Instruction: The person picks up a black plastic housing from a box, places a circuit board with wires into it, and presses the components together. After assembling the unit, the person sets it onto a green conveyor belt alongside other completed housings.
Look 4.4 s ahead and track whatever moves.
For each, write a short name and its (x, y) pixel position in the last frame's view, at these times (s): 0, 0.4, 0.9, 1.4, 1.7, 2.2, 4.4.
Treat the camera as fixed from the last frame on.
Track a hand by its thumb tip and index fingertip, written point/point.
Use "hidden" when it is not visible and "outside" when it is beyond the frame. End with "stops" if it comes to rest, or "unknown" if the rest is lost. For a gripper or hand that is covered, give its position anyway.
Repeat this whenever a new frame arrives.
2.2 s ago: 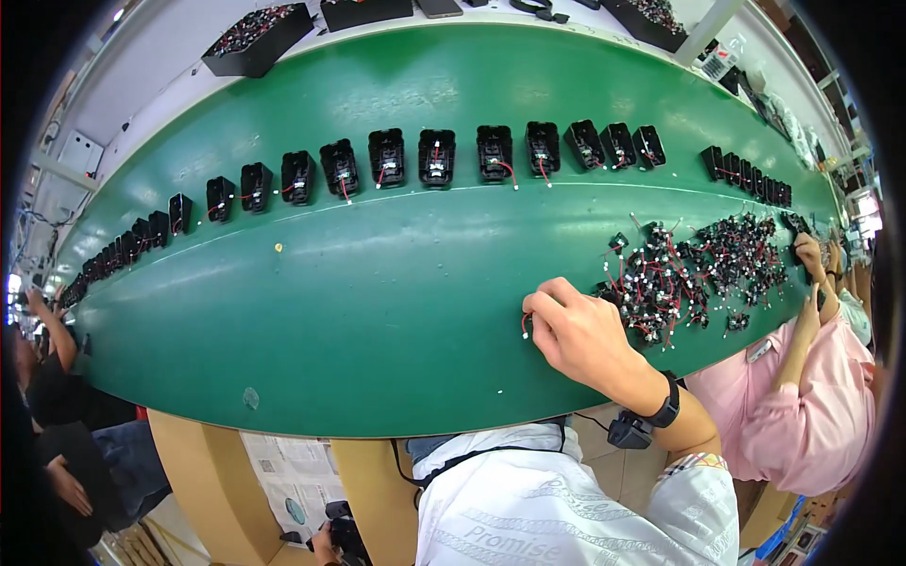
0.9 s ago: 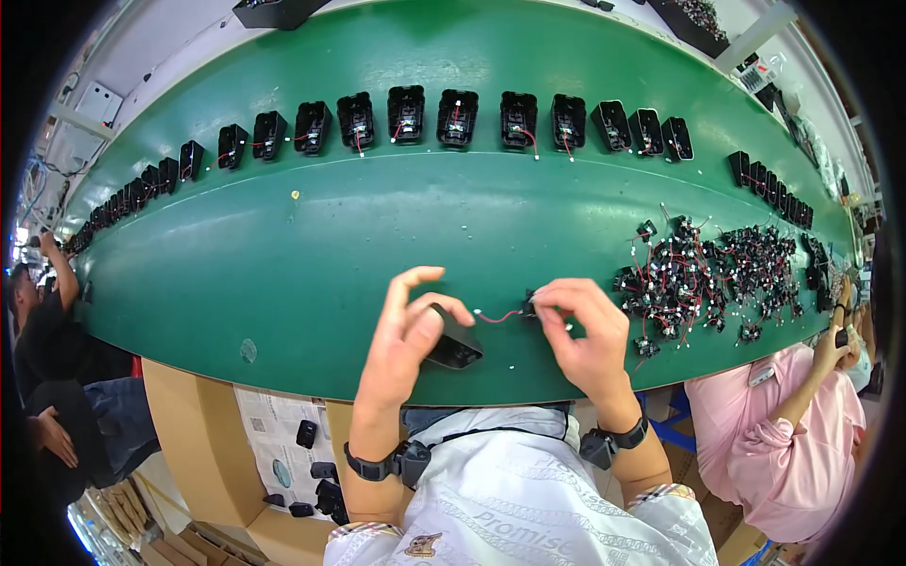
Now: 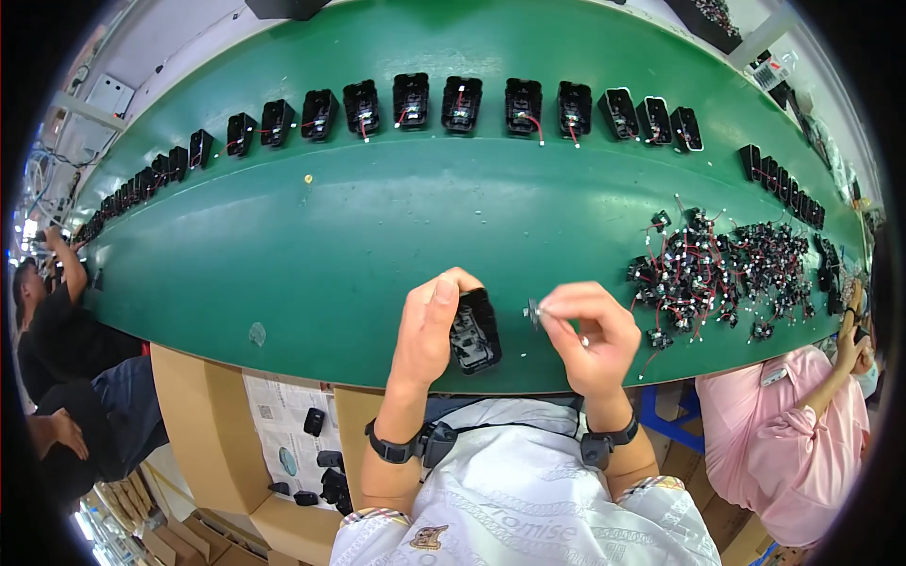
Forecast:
black plastic housing: (474, 333) (509, 338) (516, 345) (517, 335) (553, 317) (562, 318) (703, 141)
small circuit board with wires: (535, 314) (512, 370) (508, 371) (514, 338) hidden hidden hidden
left hand: (458, 276)/(479, 294) (490, 282)/(506, 320) (499, 282)/(502, 323) (483, 269)/(520, 305) (540, 278)/(556, 278) (576, 269)/(555, 286) (314, 405)/(291, 405)
right hand: (545, 316)/(554, 308) (522, 372)/(534, 377) (527, 371)/(531, 375) (519, 382)/(530, 352) (561, 354)/(559, 332) (608, 317)/(577, 320) (726, 171)/(734, 148)

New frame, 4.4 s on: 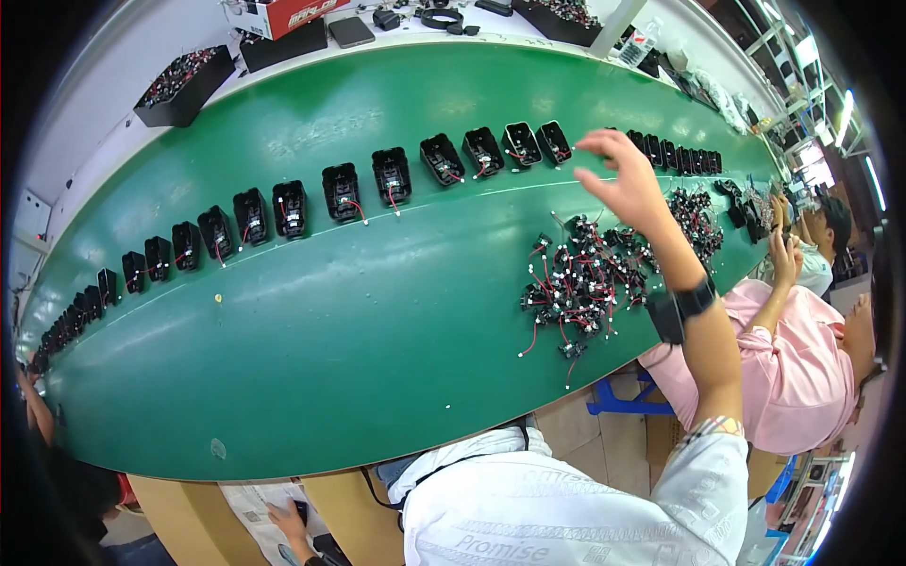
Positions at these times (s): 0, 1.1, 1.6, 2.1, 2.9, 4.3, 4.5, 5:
black plastic housing: (300, 512) (413, 410) (449, 402) (442, 388) (476, 362) (590, 132) (569, 132) (567, 143)
small circuit board with wires: hidden (516, 281) (461, 413) (464, 410) hidden hidden hidden hidden
left hand: (283, 503)/(263, 507) (440, 426)/(404, 372) (411, 406)/(448, 349) (416, 398)/(431, 337) (475, 339)/(452, 324) (427, 360)/(406, 318) (357, 391)/(343, 362) (293, 448)/(287, 435)
right hand: (583, 166)/(587, 139) (526, 291)/(514, 285) (485, 422)/(472, 419) (492, 407)/(482, 413) (493, 390)/(480, 369) (603, 147)/(611, 141) (575, 142)/(585, 134) (573, 168)/(571, 150)

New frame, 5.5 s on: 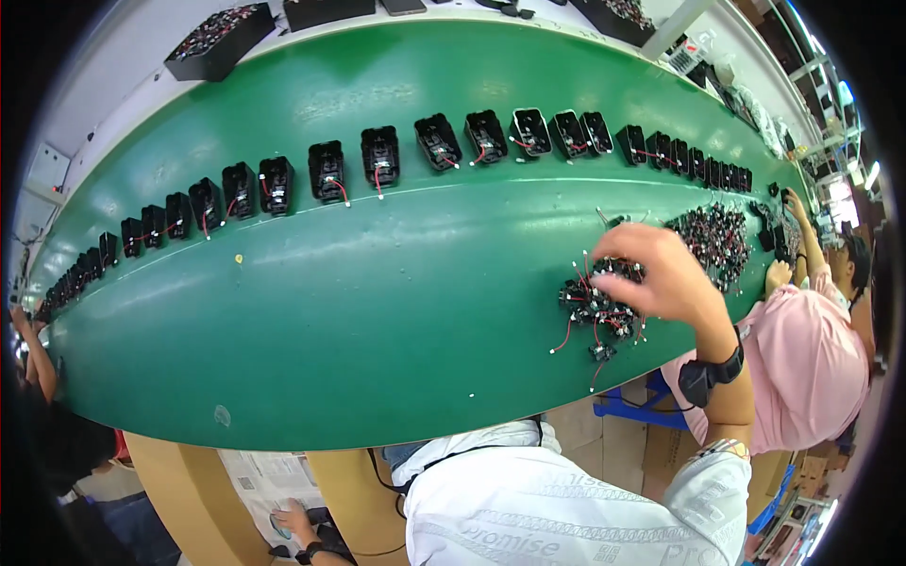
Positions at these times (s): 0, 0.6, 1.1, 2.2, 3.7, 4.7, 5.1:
black plastic housing: hidden hidden (270, 489) hidden (395, 372) (470, 415) (465, 401)
small circuit board with wires: hidden hidden hidden (456, 341) (375, 292) stops
small circuit board with wires: hidden hidden hidden hidden (494, 383) (481, 431) (459, 405)
left hand: (286, 501)/(270, 510) (341, 511)/(326, 516) (271, 498)/(248, 485) (446, 355)/(447, 333) (452, 407)/(408, 391) (486, 451)/(464, 368) (486, 438)/(459, 354)
right hand: (606, 282)/(606, 256) (591, 266)/(597, 260) (508, 266)/(493, 249) (490, 356)/(491, 324) (500, 394)/(502, 384) (503, 429)/(496, 419) (487, 414)/(478, 402)

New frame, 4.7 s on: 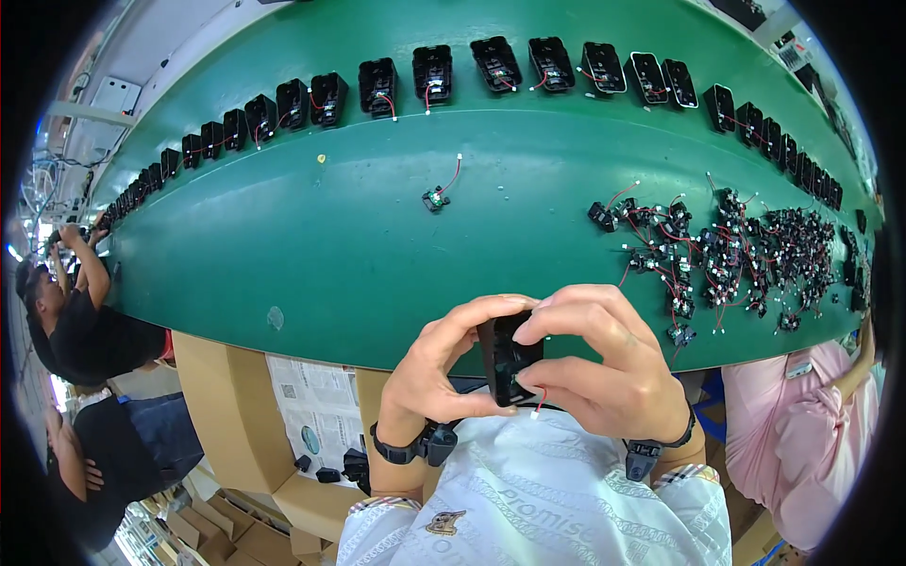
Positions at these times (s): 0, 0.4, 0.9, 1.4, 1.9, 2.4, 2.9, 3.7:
black plastic housing: (510, 357) (509, 339) (552, 296) (565, 307) (712, 174) (835, 155) (850, 196) (831, 210)
small circuit board with wires: (518, 379) (502, 343) hidden hidden hidden hidden hidden hidden
left hand: (518, 404)/(517, 299) (523, 389)/(515, 281) (572, 311)/(547, 242) (586, 334)/(558, 250) (539, 299)/(521, 209) (460, 268)/(449, 248) (479, 233)/(437, 196) (490, 241)/(446, 198)
right hand: (544, 384)/(539, 369) (532, 361)/(525, 343) (586, 310)/(557, 322) (603, 307)/(575, 322) (719, 224)/(704, 221) (827, 163)/(828, 161) (847, 204)/(847, 208) (829, 217)/(832, 215)

